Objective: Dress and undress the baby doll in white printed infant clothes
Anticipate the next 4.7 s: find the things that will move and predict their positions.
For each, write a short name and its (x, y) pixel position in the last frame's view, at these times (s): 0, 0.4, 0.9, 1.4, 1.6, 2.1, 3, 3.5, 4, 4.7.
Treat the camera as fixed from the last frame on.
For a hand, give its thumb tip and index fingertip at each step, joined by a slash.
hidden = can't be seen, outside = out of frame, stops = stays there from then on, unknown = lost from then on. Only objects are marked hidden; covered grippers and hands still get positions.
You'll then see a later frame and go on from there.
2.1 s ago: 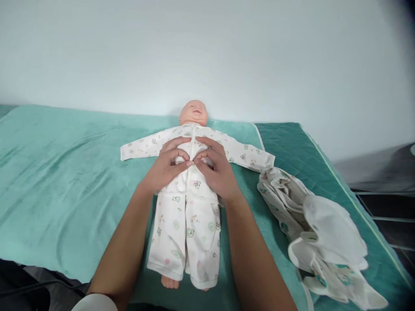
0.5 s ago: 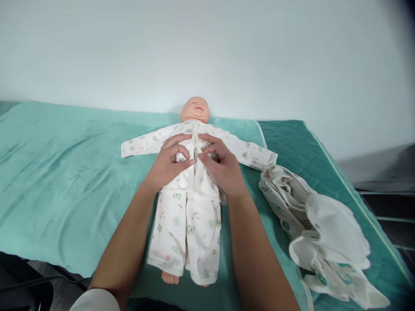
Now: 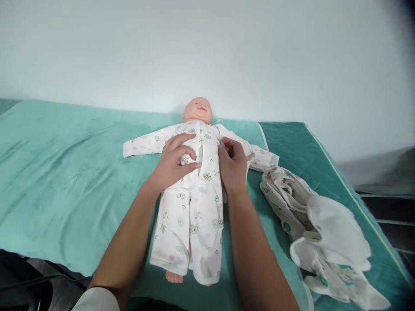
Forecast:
white baby top with green and brown print: (195, 149) (194, 148) (156, 150) (171, 145) (171, 147) (161, 157) (228, 158) (159, 168) (162, 162) (163, 164)
left hand: (200, 163)/(194, 161) (199, 161)/(195, 160) (126, 133)/(126, 139) (173, 134)/(176, 129) (168, 134)/(172, 127) (152, 136)/(159, 132) (160, 145)/(163, 131) (158, 143)/(163, 132) (147, 140)/(155, 133) (157, 145)/(157, 138)
right hand: (224, 146)/(226, 140) (213, 147)/(213, 136) (219, 144)/(221, 136) (217, 143)/(217, 134) (217, 142)/(217, 134) (234, 142)/(226, 134) (235, 132)/(227, 127) (164, 138)/(165, 133) (171, 137)/(170, 134) (174, 136)/(173, 132)

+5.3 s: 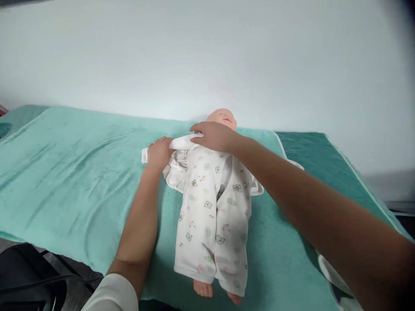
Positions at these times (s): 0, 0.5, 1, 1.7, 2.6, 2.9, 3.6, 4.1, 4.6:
baby doll: (217, 168) (209, 161) (211, 163) (199, 162) (194, 162) (195, 162) (214, 164) (210, 164) (210, 164)
white baby top with green and brown print: (177, 168) (242, 168) (246, 169) (243, 166) (242, 168) (244, 169) (243, 170) (254, 171) (254, 171)
white baby pants with green and brown print: (215, 218) (215, 218) (215, 218) (215, 218) (215, 218) (215, 218) (215, 218) (207, 209) (208, 213)
left hand: (174, 149)/(174, 143) (164, 149)/(167, 141) (242, 155)/(250, 157) (233, 147)/(238, 142) (235, 140)/(241, 137) (236, 142)/(244, 137) (222, 147)/(223, 141) (190, 147)/(187, 142) (199, 157)/(196, 156)
right hand: (194, 138)/(190, 132) (250, 159)/(245, 143) (257, 152)/(254, 146) (267, 151)/(264, 149) (271, 151)/(271, 147) (272, 151)/(274, 141) (257, 146)/(251, 139) (221, 155)/(219, 142) (214, 165)/(217, 143)

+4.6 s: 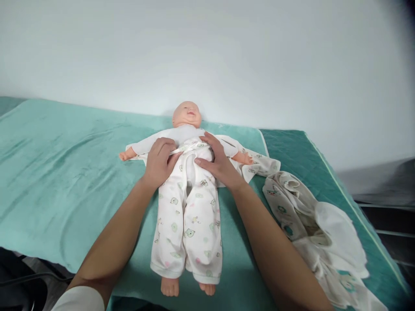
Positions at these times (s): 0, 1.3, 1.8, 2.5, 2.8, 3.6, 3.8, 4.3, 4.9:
white baby pants with green and brown print: (187, 209) (184, 215) (185, 225) (186, 203) (188, 207) (185, 219) (184, 220) (179, 224) (174, 263)
left hand: (180, 153)/(177, 152) (166, 156)/(168, 156) (166, 192)/(162, 192) (172, 165)/(170, 161) (174, 187)/(171, 185) (172, 199)/(170, 197) (177, 224)/(170, 206) (177, 220)/(168, 203) (162, 252)/(160, 243)
right hand: (194, 161)/(199, 140) (201, 181)/(211, 184) (210, 181)/(210, 179) (207, 168)/(207, 163) (209, 170)/(206, 166) (197, 213)/(207, 196) (198, 210)/(207, 197) (185, 265)/(199, 216) (191, 269)/(203, 245)

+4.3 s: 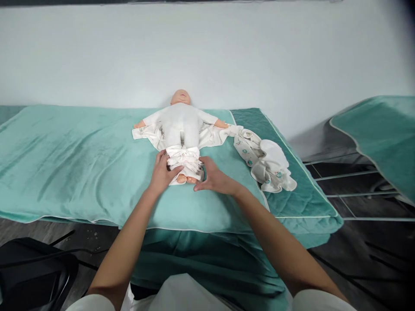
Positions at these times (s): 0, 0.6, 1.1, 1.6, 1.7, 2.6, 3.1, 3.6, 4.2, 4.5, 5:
baby doll: (181, 124) (181, 124) (181, 124) (181, 124) (181, 124) (181, 124) (181, 124) (181, 124) (181, 126) (136, 120) (111, 127)
white baby pants with green and brown print: (184, 162) (185, 174) (185, 173) (189, 187) (191, 184) (179, 141) hidden (147, 169) stops
left hand: (181, 167)/(173, 159) (176, 180)/(173, 178) (176, 180)/(173, 177) (175, 183)/(177, 159) (175, 178)/(175, 154) (141, 77)/(128, 96) unknown
right hand: (191, 187)/(195, 161) (195, 185)/(200, 174) (195, 179)/(199, 172) (197, 158)/(195, 173) (194, 153)/(195, 166) (216, 54)/(214, 97) unknown

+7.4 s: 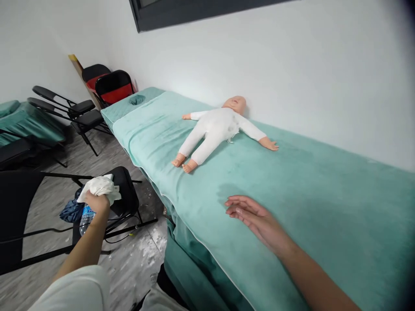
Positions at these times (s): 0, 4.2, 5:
white baby top with teal print: hidden (401, 238) (347, 222)
white baby pants with teal print: hidden (390, 208) (362, 234)
right hand: (236, 207)/(230, 201) (370, 224)/(336, 214) (394, 219)/(406, 222)

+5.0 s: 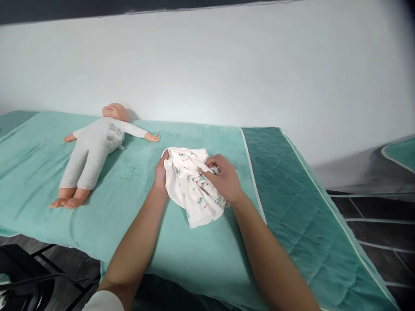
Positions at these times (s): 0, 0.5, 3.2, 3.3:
white baby top with teal print: (185, 186) hidden (196, 177) (196, 177)
white baby pants with teal print: (199, 186) (226, 173) hidden (297, 195)
right hand: (203, 169)/(207, 168) (252, 149)/(255, 155) unknown

